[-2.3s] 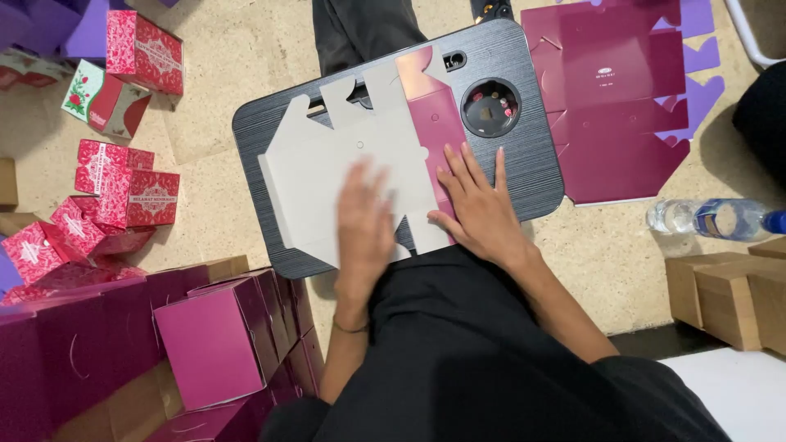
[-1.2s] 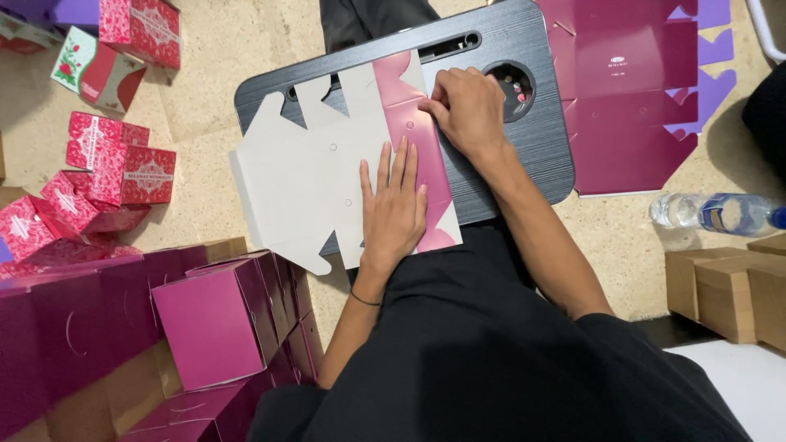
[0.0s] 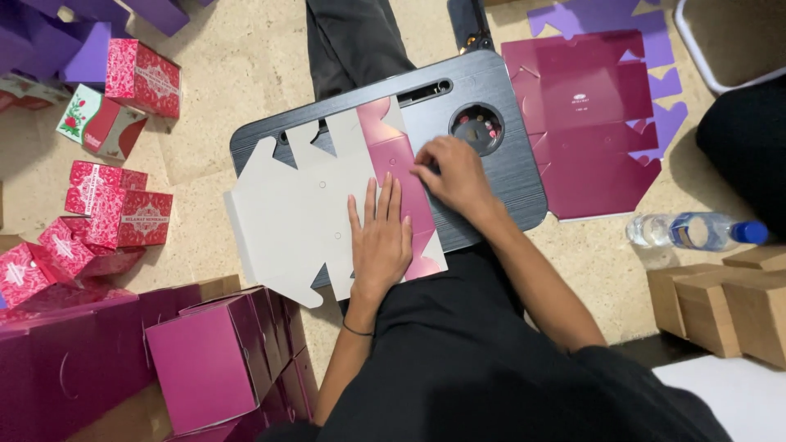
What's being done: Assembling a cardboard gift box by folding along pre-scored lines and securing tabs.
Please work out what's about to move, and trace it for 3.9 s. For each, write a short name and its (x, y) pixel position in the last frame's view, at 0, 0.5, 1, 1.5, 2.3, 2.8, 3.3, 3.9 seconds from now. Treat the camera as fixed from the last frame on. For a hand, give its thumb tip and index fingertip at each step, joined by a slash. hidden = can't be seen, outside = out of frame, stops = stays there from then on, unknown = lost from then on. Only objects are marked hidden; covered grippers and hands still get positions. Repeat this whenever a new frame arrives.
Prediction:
magenta cardboard gift box: (340, 203) (339, 199) (341, 200) (343, 198) (397, 191) (353, 194) (352, 188) (356, 194)
left hand: (410, 218)/(399, 182) (409, 216)/(398, 179) (411, 216)/(400, 181) (388, 215)/(378, 175) (363, 220)/(364, 187) (302, 216)/(311, 204) (382, 205)/(380, 172) (405, 207)/(386, 173)
right hand: (414, 170)/(418, 163) (404, 138)/(421, 140) (423, 187)/(433, 189) (424, 219)/(434, 213) (503, 190)/(494, 201) (369, 259)/(368, 226) (387, 250)/(385, 231) (382, 140)/(409, 139)

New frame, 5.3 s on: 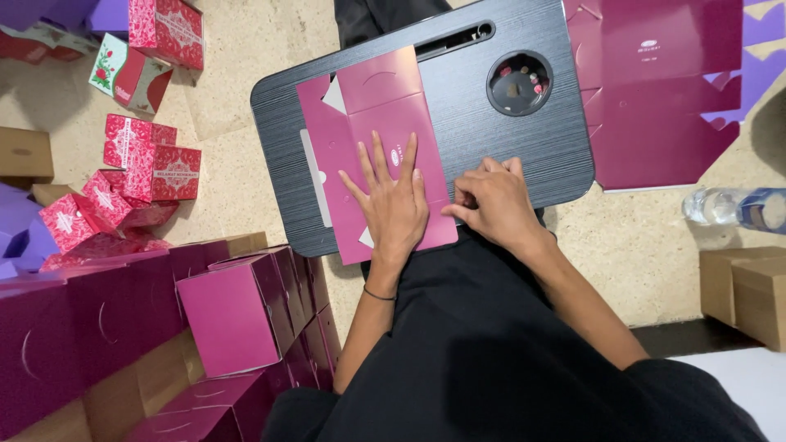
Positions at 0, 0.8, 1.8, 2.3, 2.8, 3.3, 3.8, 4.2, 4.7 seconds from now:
magenta cardboard gift box: (378, 157) (374, 158) (378, 158) (321, 167) (391, 158) (335, 167) (367, 149) (369, 154) (382, 150)
left hand: (416, 172)/(415, 135) (418, 174)/(415, 136) (341, 195)/(298, 178) (264, 199)/(259, 202) (357, 176)/(350, 173) (242, 228)/(225, 210) (331, 219)/(294, 159) (364, 191)/(338, 156) (291, 161)/(279, 133)
right hand: (448, 211)/(466, 207) (397, 183)/(423, 128) (410, 142)/(432, 96) (471, 125)/(457, 105) (505, 126)/(490, 112) (347, 230)/(327, 186) (360, 223)/(334, 201) (350, 195)/(342, 147) (351, 209)/(355, 154)

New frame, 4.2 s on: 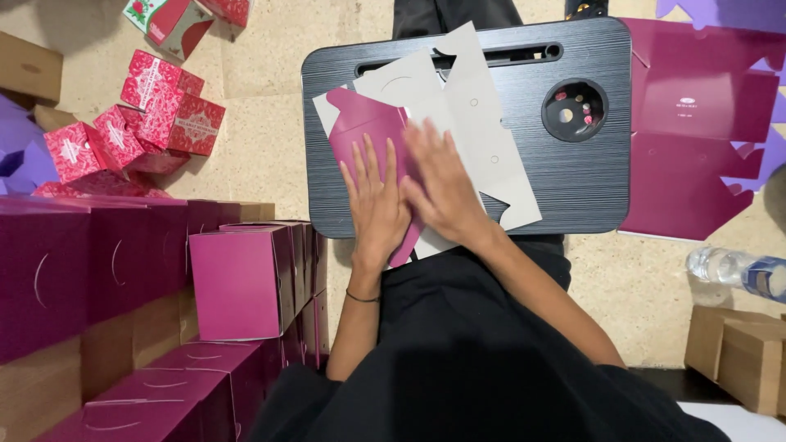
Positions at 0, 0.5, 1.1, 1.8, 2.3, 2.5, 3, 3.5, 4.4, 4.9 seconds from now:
magenta cardboard gift box: (424, 145) (435, 144) (434, 147) (437, 148) (434, 146) (434, 148) (419, 146) (398, 143) (406, 140) (405, 137)
left hand: (407, 181)/(391, 140) (341, 135)/(335, 105) (351, 147)/(353, 131) (375, 224)/(351, 128) (438, 226)/(385, 149) (441, 218)/(392, 154) (328, 197)/(291, 161) (292, 185)/(254, 149) (441, 257)/(448, 197) (424, 205)/(428, 194)
right hand: (399, 181)/(402, 131) (392, 195)/(406, 142) (394, 192)/(407, 139) (396, 194)/(410, 140) (522, 190)/(525, 155) (538, 186)/(527, 167) (518, 210)/(492, 200) (513, 207)/(499, 201) (522, 215)/(509, 199) (518, 195)/(515, 197)

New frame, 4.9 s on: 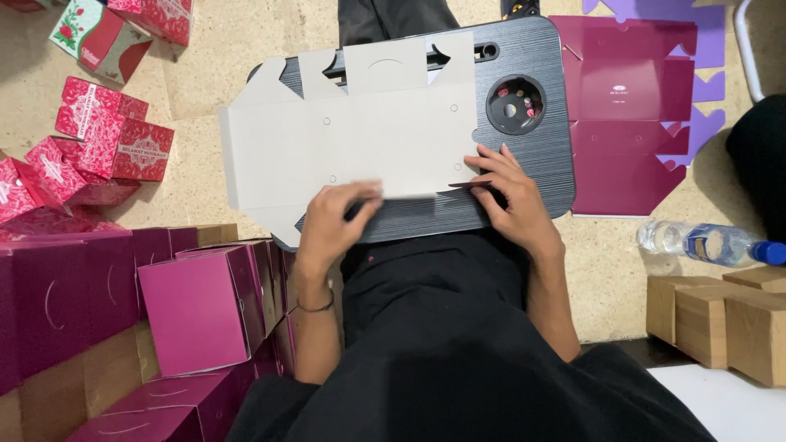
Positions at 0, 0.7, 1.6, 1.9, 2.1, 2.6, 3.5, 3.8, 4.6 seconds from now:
magenta cardboard gift box: (354, 141) (352, 139) (365, 137) (367, 143) (367, 143) (365, 146) (367, 143) (393, 146) (390, 148)
left hand: (381, 206)/(383, 196) (414, 180)/(380, 158) (380, 180)/(380, 184) (390, 184)/(391, 186) (389, 184)/(392, 187) (400, 186)/(403, 190) (403, 191)/(400, 179) (331, 256)/(328, 251) (379, 202)/(377, 205)
right hand: (470, 188)/(467, 190) (467, 186)/(467, 187) (473, 186)/(475, 180) (462, 184)/(464, 183) (460, 181)/(459, 184) (446, 187)/(443, 193) (455, 190)/(467, 191) (491, 180)/(505, 185) (492, 194)/(508, 200)

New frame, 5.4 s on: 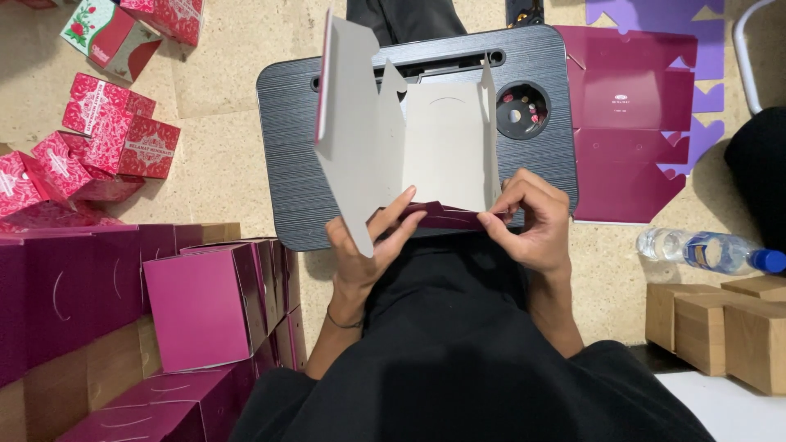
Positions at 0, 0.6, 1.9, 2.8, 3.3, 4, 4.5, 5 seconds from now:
magenta cardboard gift box: (418, 145) (422, 149) (416, 144) (431, 139) (428, 140) (437, 137) (447, 130) (445, 132)
left hand: (418, 214)/(412, 194) (387, 206)/(368, 203) (448, 255)/(430, 213) (446, 228)/(444, 229) (461, 235)/(451, 230) (414, 202)/(430, 189) (427, 176)/(429, 184) (437, 174)/(432, 191)
right hand: (477, 209)/(492, 213) (442, 239)/(445, 223) (495, 161)/(513, 181) (511, 181)/(529, 197) (490, 209)/(498, 206) (498, 220)/(494, 171) (495, 190)/(501, 172) (471, 183)/(487, 180)

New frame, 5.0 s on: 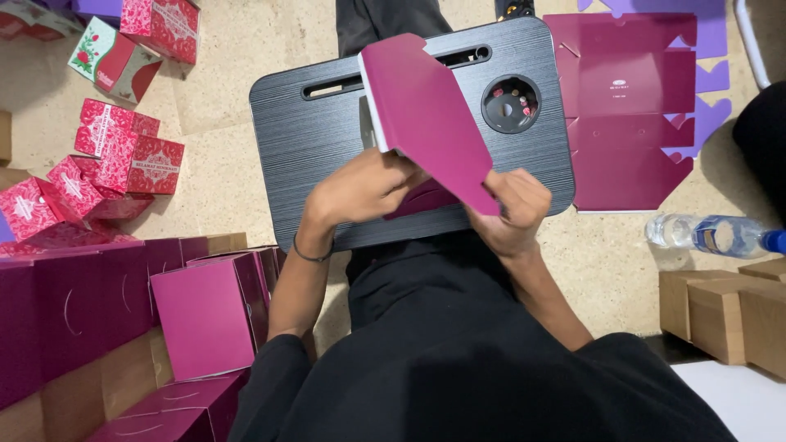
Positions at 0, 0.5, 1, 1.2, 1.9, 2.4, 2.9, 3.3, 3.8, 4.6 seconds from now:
magenta cardboard gift box: (427, 133) (416, 135) (428, 133) (432, 132) (426, 133) (431, 127) (436, 155) (438, 155) (444, 159) (440, 152)
left hand: (422, 174)/(420, 191) (413, 182)/(430, 176) (400, 166)/(404, 165) (371, 151)/(384, 161) (404, 166)/(397, 167) (428, 175)/(420, 186) (375, 213)/(370, 200) (367, 161)/(363, 128) (356, 111)/(358, 101) (375, 142)/(377, 126)
right hand: (457, 181)/(473, 177) (437, 210)/(463, 184) (455, 186)/(476, 157) (457, 174)/(504, 158) (452, 186)/(472, 164) (457, 181)/(467, 164) (497, 190)/(494, 179) (516, 171)/(508, 164) (544, 120)/(550, 120) (499, 154)/(515, 118)

